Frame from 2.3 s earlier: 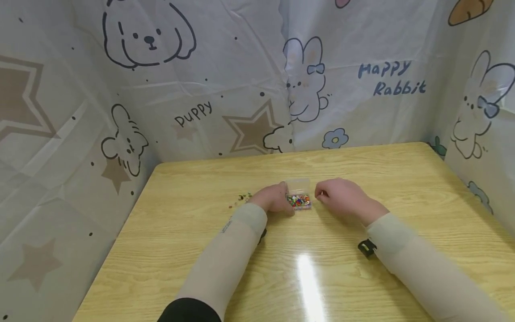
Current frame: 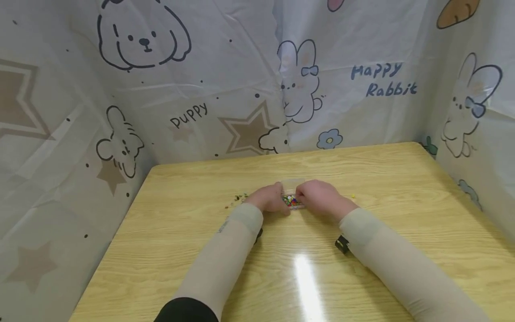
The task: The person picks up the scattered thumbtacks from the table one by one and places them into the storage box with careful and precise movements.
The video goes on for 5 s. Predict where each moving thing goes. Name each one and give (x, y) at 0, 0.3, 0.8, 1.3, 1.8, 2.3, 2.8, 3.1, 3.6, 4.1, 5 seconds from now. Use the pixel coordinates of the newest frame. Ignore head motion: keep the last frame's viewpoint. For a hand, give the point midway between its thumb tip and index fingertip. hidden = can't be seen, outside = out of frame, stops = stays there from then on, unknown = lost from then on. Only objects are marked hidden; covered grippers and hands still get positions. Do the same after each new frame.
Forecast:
yellow thumbtack: (352, 196) (352, 196) (352, 196) (352, 195) (335, 194) (299, 198) (298, 198) hidden hidden hidden hidden
pale lilac thumbtack: (358, 207) (358, 207) (358, 207) (358, 207) hidden hidden hidden hidden hidden (356, 205) (302, 198)
right hand: (292, 198) (300, 193) (340, 188) (345, 195) (328, 194) (295, 197) (293, 197) (310, 192) (346, 202) (348, 204) (297, 196)

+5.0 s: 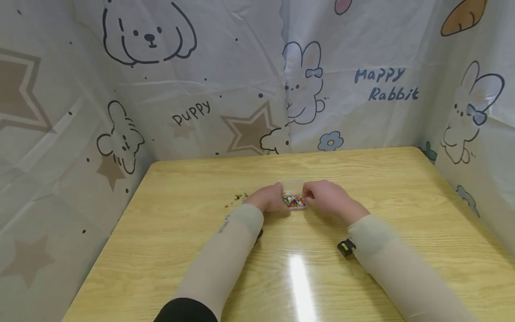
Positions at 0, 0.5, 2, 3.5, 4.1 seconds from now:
right hand: (298, 197) (294, 200) (346, 203) (316, 195) (343, 201)

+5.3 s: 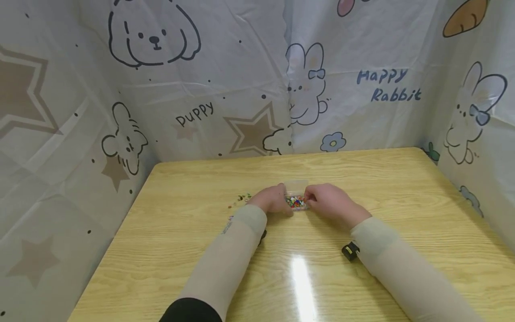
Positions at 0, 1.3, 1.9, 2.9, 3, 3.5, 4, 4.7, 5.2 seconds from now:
gold thumbtack: hidden hidden hidden hidden hidden hidden (349, 207) (301, 200) (304, 200)
right hand: (300, 200) (344, 206) (336, 202) (304, 196) (310, 195) (342, 202) (344, 206) (297, 200) (301, 200)

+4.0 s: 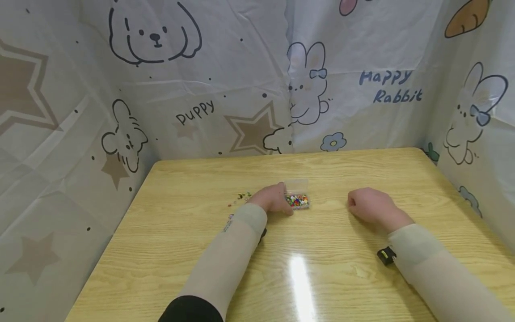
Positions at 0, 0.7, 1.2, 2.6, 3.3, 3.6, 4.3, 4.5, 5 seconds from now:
gold thumbtack: (349, 207) (301, 199) (304, 199) hidden hidden hidden hidden hidden hidden
gold thumbtack: hidden hidden hidden (336, 207) (300, 199) hidden hidden hidden hidden
left hand: (282, 199) (282, 200) (282, 200) (282, 201) (281, 202) (281, 202) (282, 202) (283, 202) (253, 183)
right hand: (344, 205) (297, 199) (301, 199) (330, 203) (296, 199) unknown

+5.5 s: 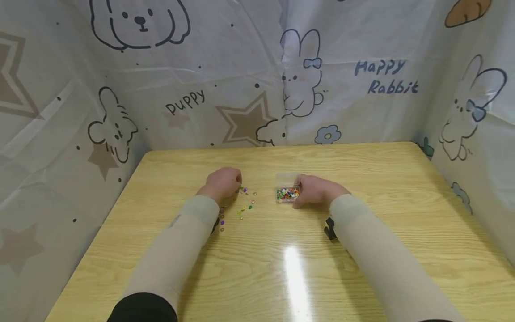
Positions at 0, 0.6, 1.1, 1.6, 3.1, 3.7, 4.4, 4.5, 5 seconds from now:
small thumbtack: (240, 189) (242, 187) (279, 192) (285, 194) hidden hidden hidden hidden hidden
dark thumbtack: (231, 190) (231, 190) (231, 190) (231, 190) (232, 188) (235, 188) (283, 192) (283, 193) hidden
left hand: (234, 182) (237, 183) (267, 191) (274, 198) (225, 185) (229, 184) (272, 193) (273, 194) (262, 183)

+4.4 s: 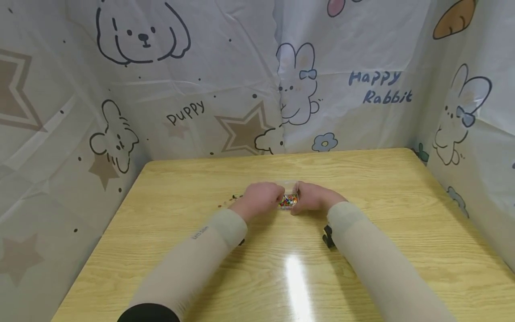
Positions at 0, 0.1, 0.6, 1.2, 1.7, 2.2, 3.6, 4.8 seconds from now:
small thumbtack: hidden hidden hidden (236, 199) (235, 198) (259, 195) hidden hidden
left hand: (271, 198) (272, 200) (261, 189) (231, 190) (228, 194) (251, 195) (259, 188) (242, 192)

